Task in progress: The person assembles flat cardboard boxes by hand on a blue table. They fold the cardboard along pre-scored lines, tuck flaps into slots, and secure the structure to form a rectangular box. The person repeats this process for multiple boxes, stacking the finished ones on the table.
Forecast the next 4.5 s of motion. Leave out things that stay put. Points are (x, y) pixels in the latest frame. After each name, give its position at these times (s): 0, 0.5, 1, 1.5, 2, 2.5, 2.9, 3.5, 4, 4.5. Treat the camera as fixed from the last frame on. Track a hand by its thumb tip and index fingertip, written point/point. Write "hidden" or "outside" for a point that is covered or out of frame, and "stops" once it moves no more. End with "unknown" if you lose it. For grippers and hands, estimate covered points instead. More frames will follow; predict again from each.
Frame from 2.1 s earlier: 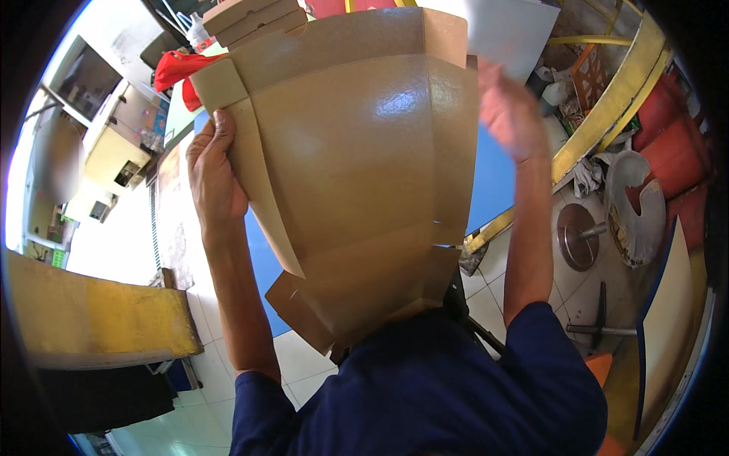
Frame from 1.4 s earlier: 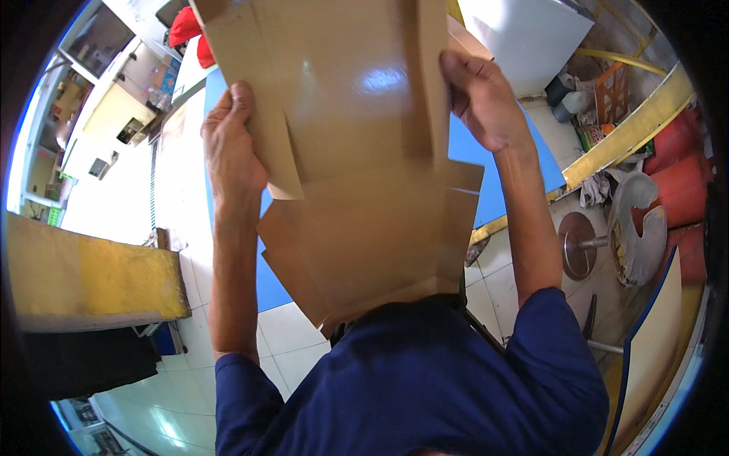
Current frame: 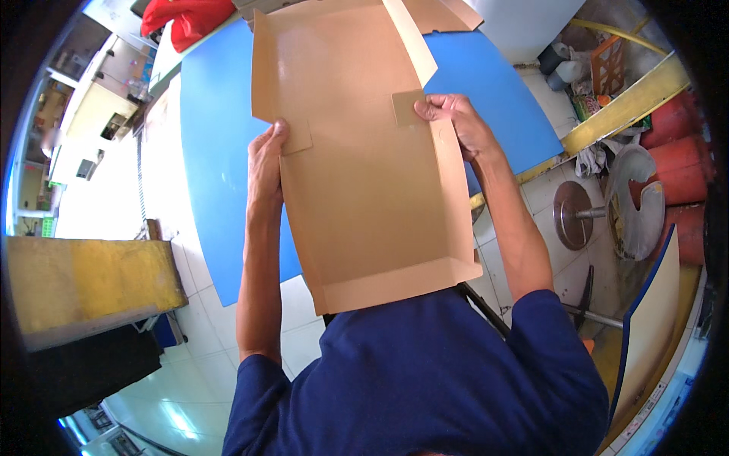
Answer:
brown cardboard pizza box: (359, 148) (355, 155) (342, 164) (346, 176) (340, 164) (349, 167) (345, 168) (369, 136) (458, 75) (679, 196)
left hand: (279, 120)/(298, 128) (287, 171)/(301, 175) (294, 213)/(311, 219) (309, 249)/(318, 253) (315, 262)/(327, 271) (322, 276)/(341, 284) (327, 275)/(336, 281) (408, 271)/(400, 294) (588, 147)/(596, 88) unknown
right hand: (415, 104)/(409, 114) (425, 135)/(420, 141) (422, 177)/(412, 189) (424, 234)/(424, 230) (435, 236)/(425, 214) (478, 185)/(438, 206) (452, 235)/(434, 236) (471, 208)/(461, 190) unknown

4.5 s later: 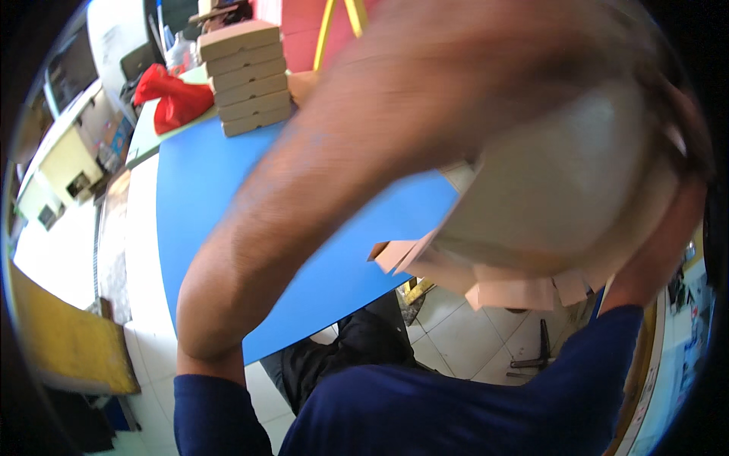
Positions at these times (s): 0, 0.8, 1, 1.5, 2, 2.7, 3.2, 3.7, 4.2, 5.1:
brown cardboard pizza box: (535, 211) (388, 205) (374, 207) (389, 211) (366, 226) (266, 237) (286, 233) (304, 226) (328, 224) (321, 225)
left hand: (525, 93)/(518, 66) outside (277, 14)/(282, 6) (344, 35)/(347, 15) (249, 97)/(232, 104) (132, 251)/(131, 250) (344, 289)/(347, 277) (385, 262)/(385, 255) (424, 256)/(411, 258) (417, 248)/(407, 253)

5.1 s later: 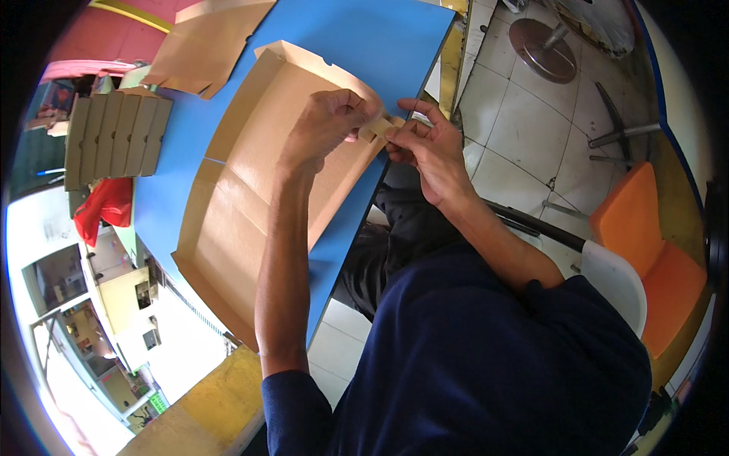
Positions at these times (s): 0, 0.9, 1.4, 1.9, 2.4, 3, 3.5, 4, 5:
brown cardboard pizza box: (251, 188) (266, 214) (226, 225) (232, 244) stops
left hand: (376, 106)/(373, 117) (382, 209)/(395, 198) (363, 273)/(341, 256) (336, 286)/(337, 298) (316, 267)/(317, 275) (309, 269)/(315, 278) (315, 265)/(314, 260) (313, 264)/(314, 263) (315, 258)/(316, 252)
right hand: (388, 134)/(397, 107) (404, 69)/(405, 53) (337, 214)/(330, 178) (336, 226)/(331, 211) (329, 252)/(319, 232) (315, 263)/(308, 237) (314, 257)/(306, 231) (308, 262)/(299, 223) (306, 256)/(290, 215)

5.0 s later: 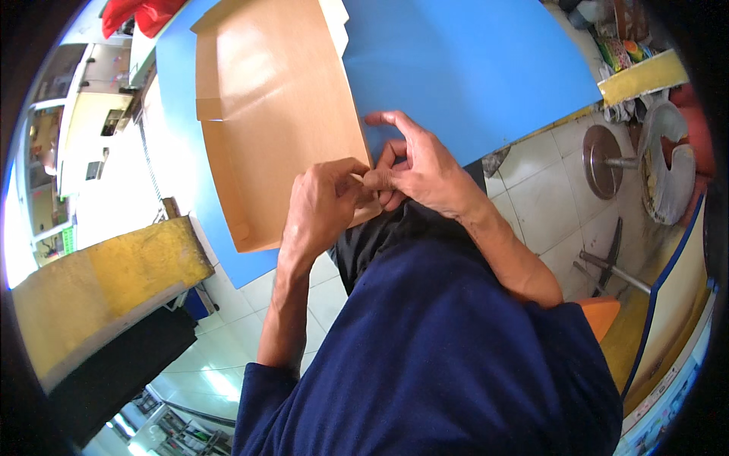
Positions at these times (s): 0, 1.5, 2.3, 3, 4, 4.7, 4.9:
brown cardboard pizza box: (279, 114) (321, 118) (340, 101) (335, 108) (378, 62) (368, 83) (369, 84)
left hand: (361, 185)/(362, 180) (426, 176)/(432, 163) (483, 123)/(465, 120) (483, 113)/(467, 113) (456, 126)/(454, 122) (386, 164)/(400, 151) (359, 172)/(377, 163)
right hand: (365, 180)/(366, 128) (487, 148)/(480, 138) (469, 140)/(484, 123) (478, 141)/(491, 129) (462, 125)/(482, 102) (488, 108)/(502, 98) (486, 112)/(497, 102)

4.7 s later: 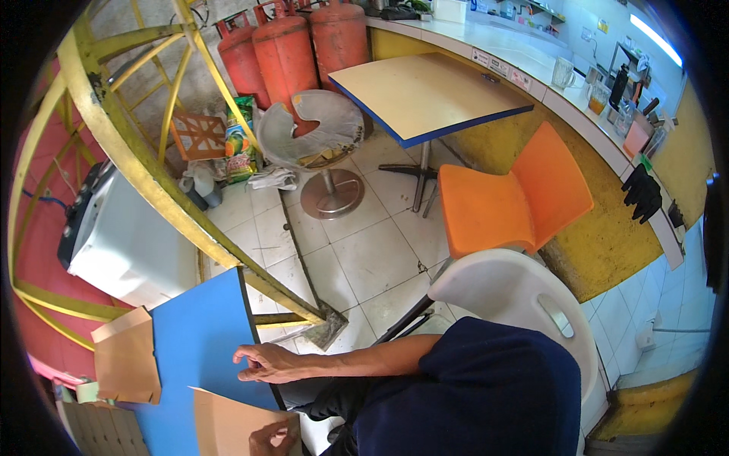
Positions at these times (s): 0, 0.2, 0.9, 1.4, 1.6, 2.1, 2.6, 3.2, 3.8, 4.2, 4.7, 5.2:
brown cardboard pizza box: (233, 431) (234, 431) outside outside outside outside outside outside (251, 450) (255, 446) (255, 449) (260, 446)
left hand: (291, 435)/(287, 421) (294, 453)/(293, 438) outside (287, 438)/(281, 438) (285, 455)/outside (280, 454)/outside (280, 455)/outside (285, 448)/(282, 448) outside outside outside outside
right hand: (241, 379)/(238, 362) (244, 380)/(241, 365) (261, 408)/(239, 387) (265, 424)/(253, 414) (279, 437)/(265, 428) (282, 451)/(267, 439) (282, 451)/(266, 440) (274, 451)/(253, 435) (241, 425)/(227, 407) (240, 421)/(234, 407) (209, 402)/(209, 386) (242, 397)/(232, 392)

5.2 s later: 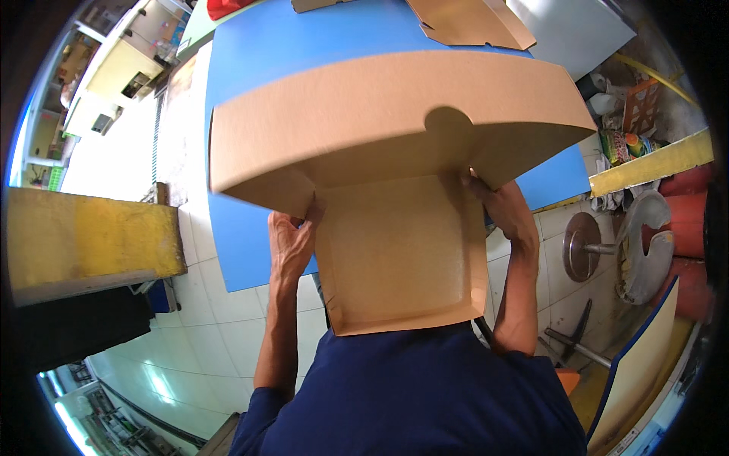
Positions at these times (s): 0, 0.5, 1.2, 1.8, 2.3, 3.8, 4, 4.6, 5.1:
brown cardboard pizza box: (393, 182) (380, 111) (347, 92) (347, 92) (345, 95) (420, 101) (423, 95) (447, 80) (450, 80)
left hand: (318, 198)/(316, 201) (363, 126)/(353, 113) (414, 115)/(416, 114) (406, 119)/(417, 117) (412, 121)/(418, 121) (356, 102)/(349, 100) (371, 119)/(365, 111) (377, 131)/(356, 96) (374, 121)/(356, 103)
right hand: (470, 174)/(469, 156) (444, 119)/(439, 104) (430, 121)/(429, 110) (425, 121)/(431, 109) (427, 121)/(429, 109) (490, 104)/(496, 99) (439, 101)/(444, 97) (398, 111)/(397, 106) (407, 113)/(410, 118)

